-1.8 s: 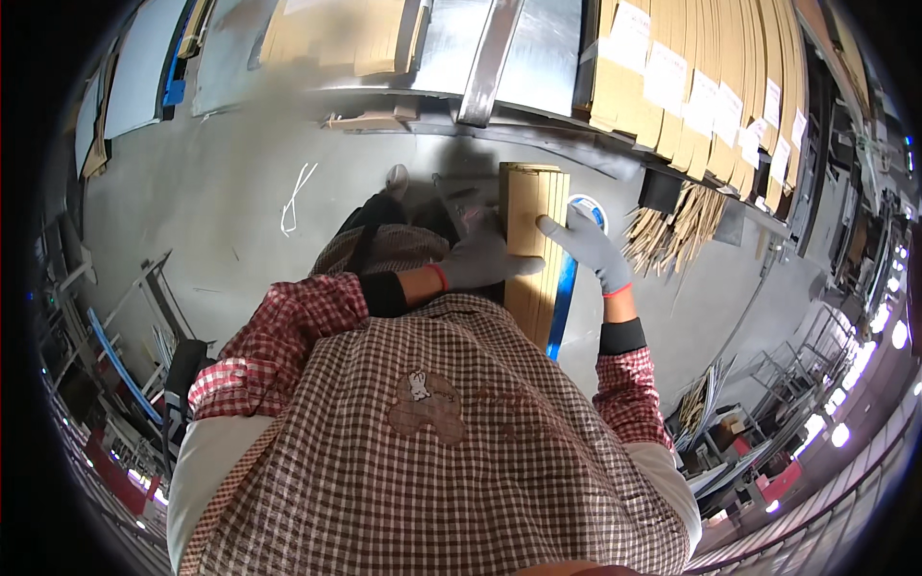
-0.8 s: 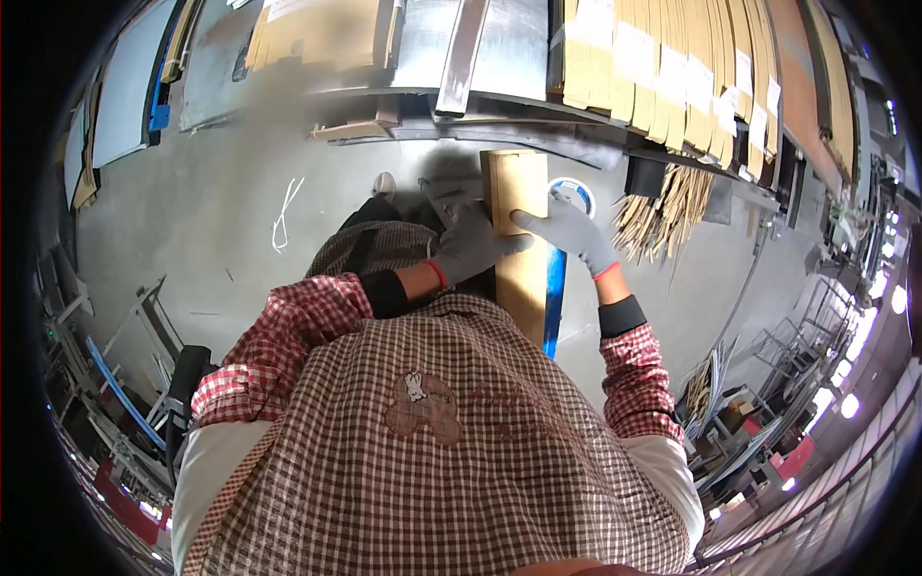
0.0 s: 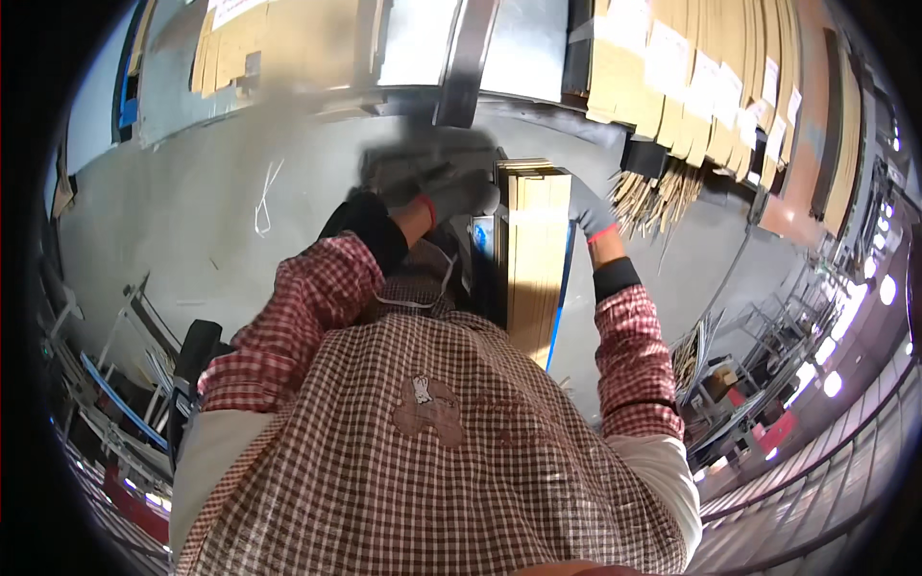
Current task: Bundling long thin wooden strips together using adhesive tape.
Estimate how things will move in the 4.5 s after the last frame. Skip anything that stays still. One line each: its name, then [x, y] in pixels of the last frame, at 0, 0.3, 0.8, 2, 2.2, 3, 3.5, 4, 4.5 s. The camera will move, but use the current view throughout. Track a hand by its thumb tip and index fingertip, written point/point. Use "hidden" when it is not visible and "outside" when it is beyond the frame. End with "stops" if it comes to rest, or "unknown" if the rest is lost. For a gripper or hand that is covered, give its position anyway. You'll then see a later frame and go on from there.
bundle of long tan strips: [534, 288] [514, 310] [529, 333] [531, 340] [529, 373] [337, 393] [339, 477] [459, 526] [555, 434]
roll of adhesive tape: [584, 219] [587, 224] [592, 234] [564, 388] [454, 396] [389, 348] hidden hidden hidden
left hand: [490, 197]/[488, 188] [475, 196]/[483, 184] [550, 221]/[541, 202] [565, 106]/[585, 74] [501, 275]/[553, 286] [334, 379]/[370, 346] [350, 430]/[375, 414] [429, 494]/[451, 481] [515, 450]/[535, 461]
right hand: [534, 190]/[526, 178] [497, 209]/[558, 166] [593, 246]/[624, 225] [573, 389]/[575, 359] [483, 406]/[483, 384] [340, 338]/[396, 324] [339, 393]/[371, 374] [540, 551]/[569, 539] [568, 545]/[579, 534]

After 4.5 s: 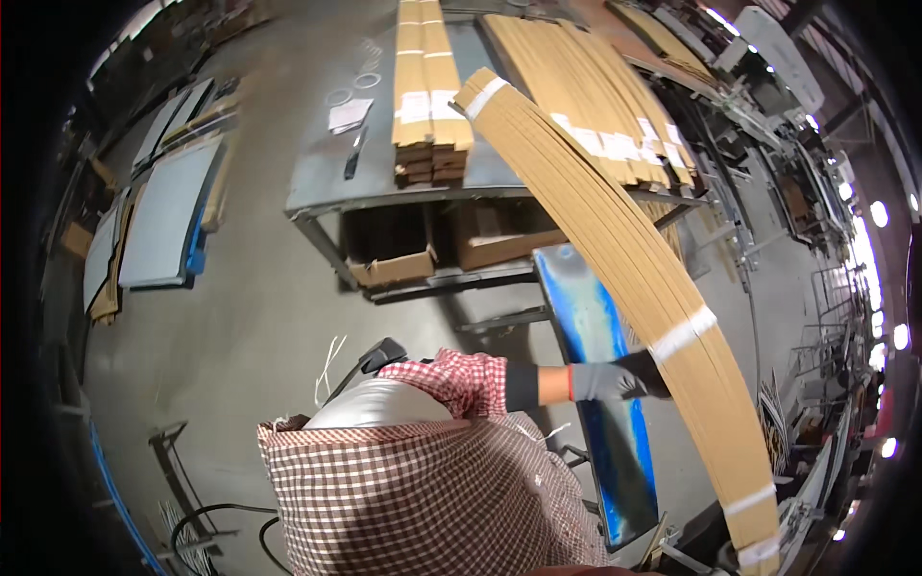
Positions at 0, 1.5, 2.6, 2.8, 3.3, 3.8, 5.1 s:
bundle of long tan strips: [648, 295] [524, 79] stops
bundle of long tan strips: [526, 72] [558, 106] [568, 157] [566, 175] [588, 165] [576, 211] [567, 151]
roll of adhesive tape: hidden [607, 276] [629, 241] [619, 225] [609, 214] [602, 206] hidden
left hand: [639, 399]/[663, 396] [561, 175]/[555, 182] [596, 270]/[587, 266] [582, 233]/[568, 236] [607, 228]/[596, 203] [561, 262]/[561, 267] [572, 263]/[568, 245]
right hand: [760, 561]/[763, 547] [598, 269]/[598, 276] [622, 241]/[622, 244] [606, 232]/[604, 234] [620, 233]/[595, 216] [597, 214]/[596, 210] [587, 248]/[584, 246]

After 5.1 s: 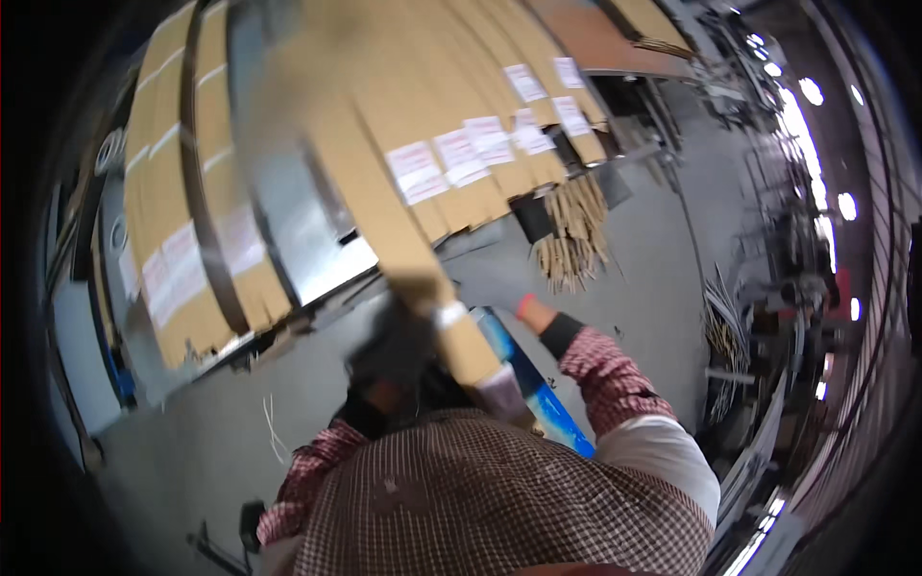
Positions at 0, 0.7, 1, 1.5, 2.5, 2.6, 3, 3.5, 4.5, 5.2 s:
bundle of long tan strips: [377, 209] [434, 285] [434, 295] [463, 310] [457, 311] [454, 309] [438, 302] [446, 314] [493, 371] [520, 412]
roll of adhesive tape: hidden [487, 286] [506, 286] [499, 289] [485, 295] [484, 288] [495, 273] [478, 307] [483, 274] [539, 398]
long metal bar: [324, 187] [324, 187] [324, 187] [324, 187] [324, 187] [324, 187] [324, 187] [311, 169] [345, 251] [345, 251]
left hand: [430, 373]/[419, 347] [451, 312]/[415, 293] [454, 356]/[417, 323] [421, 327]/[415, 311] [484, 320]/[471, 296] [482, 315]/[468, 296] [371, 274]/[350, 257] [358, 281]/[345, 255] [479, 353]/[437, 323] [519, 425]/[520, 419]
right hand: [454, 302]/[451, 294] [469, 300]/[475, 299] [494, 302]/[486, 295] [470, 295]/[464, 288] [482, 305]/[488, 294] [484, 295]/[485, 291] [453, 303]/[461, 271] [438, 338]/[447, 295] [477, 302]/[476, 303] [517, 403]/[523, 391]

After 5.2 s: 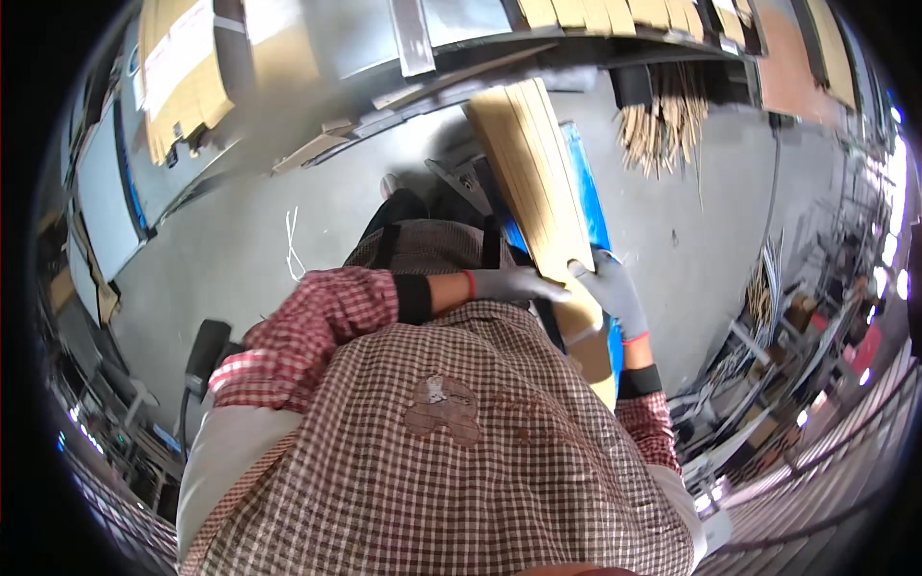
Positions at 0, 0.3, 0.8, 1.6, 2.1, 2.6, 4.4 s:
bundle of long tan strips: [569, 274] [566, 281] [574, 277] [579, 233] [579, 233] [569, 233] [531, 313]
roll of adhesive tape: [601, 265] [606, 258] [608, 274] [608, 214] [611, 105] [570, 131] hidden
left hand: [567, 288]/[567, 281] [559, 297]/[556, 269] [570, 291]/[551, 259] [516, 223]/[485, 172] [451, 190]/[453, 163] [502, 163]/[505, 162] [504, 358]/[544, 353]
right hand: [574, 261]/[583, 249] [562, 269]/[583, 241] [570, 281]/[578, 256] [587, 227]/[577, 194] [592, 127]/[570, 114] [526, 124]/[559, 83] [583, 411]/[590, 389]

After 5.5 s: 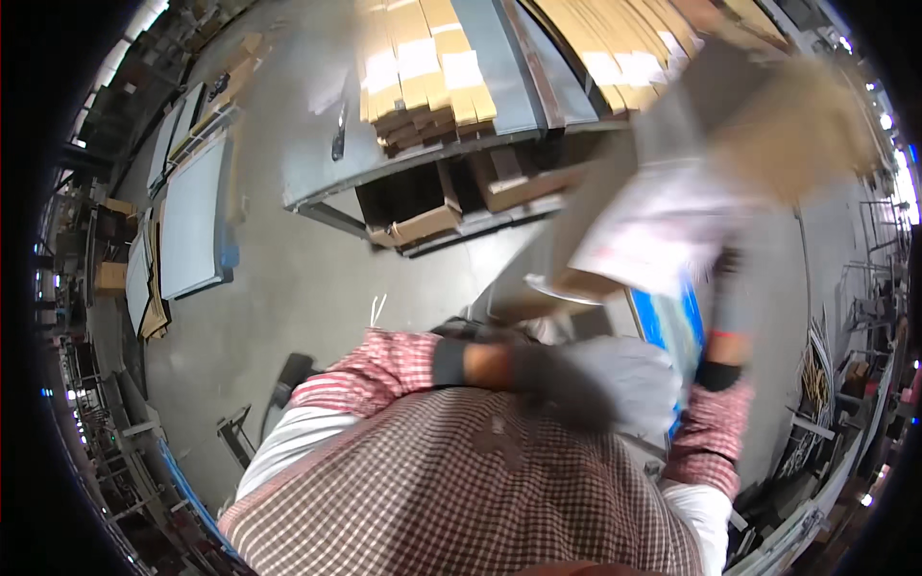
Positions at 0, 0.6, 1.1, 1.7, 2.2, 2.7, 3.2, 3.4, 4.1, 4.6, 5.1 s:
bundle of long tan strips: [670, 194] [692, 97] outside [487, 11] stops
bundle of long tan strips: [583, 43] [583, 43] [583, 43] [583, 43] [606, 35] [613, 52] [625, 82] [636, 111] [644, 95] [644, 153] [647, 132]
roll of adhesive tape: hidden hidden [493, 138] [625, 179] [690, 210] [660, 81] [658, 82] [670, 83] [667, 157] [681, 161] [693, 164]
left hand: [630, 433]/[668, 408] [662, 90]/[684, 82] outside [553, 138]/[525, 110] [575, 103]/[566, 82] [613, 102]/[616, 107] [637, 161]/[641, 171] [659, 219]/[647, 229] [669, 178]/[654, 144] [633, 222]/[632, 220] [667, 172]/[668, 161]
right hand: [697, 217]/[702, 174] [820, 425]/[828, 399] [496, 111]/[493, 114] [678, 202]/[679, 201] [677, 205]/[677, 210] [647, 86]/[643, 84] [641, 85]/[638, 86] [652, 91]/[649, 90] [684, 184]/[655, 166] [656, 170]/[650, 164] [650, 197]/[665, 162]

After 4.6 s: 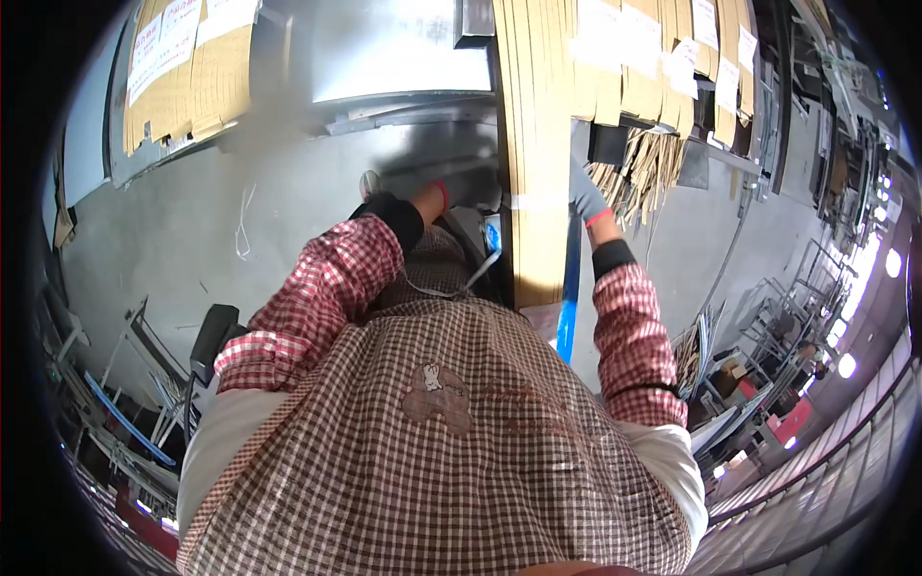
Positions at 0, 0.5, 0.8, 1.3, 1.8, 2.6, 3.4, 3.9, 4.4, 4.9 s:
bundle of long tan strips: [539, 130] [540, 129] [535, 111] [532, 46] [532, 94] [533, 152] [526, 185] [531, 189] [535, 194] [540, 177]
roll of adhesive tape: [556, 228] [586, 215] [593, 196] [597, 154] [579, 194] [583, 172] [584, 178] [581, 181] [582, 164] [552, 261]
long metal bar: [475, 22] [475, 22] [475, 22] [475, 22] outside [392, 93] stops
left hand: [497, 200]/[500, 190] [538, 211]/[549, 191] [565, 198]/[563, 187] [542, 161]/[542, 135] [411, 94]/[401, 52] [532, 201]/[524, 169] [525, 274]/[503, 250] [500, 231]/[502, 218] [544, 192]/[514, 161] [535, 296]/[526, 222]
right hand: [543, 163]/[541, 145] [510, 212]/[554, 171] [588, 217]/[597, 190] [582, 165]/[590, 159] [509, 202]/[559, 159] [553, 192]/[552, 183] [554, 190]/[554, 187] [557, 190]/[554, 185] [557, 182]/[559, 183] [557, 300]/[518, 279]

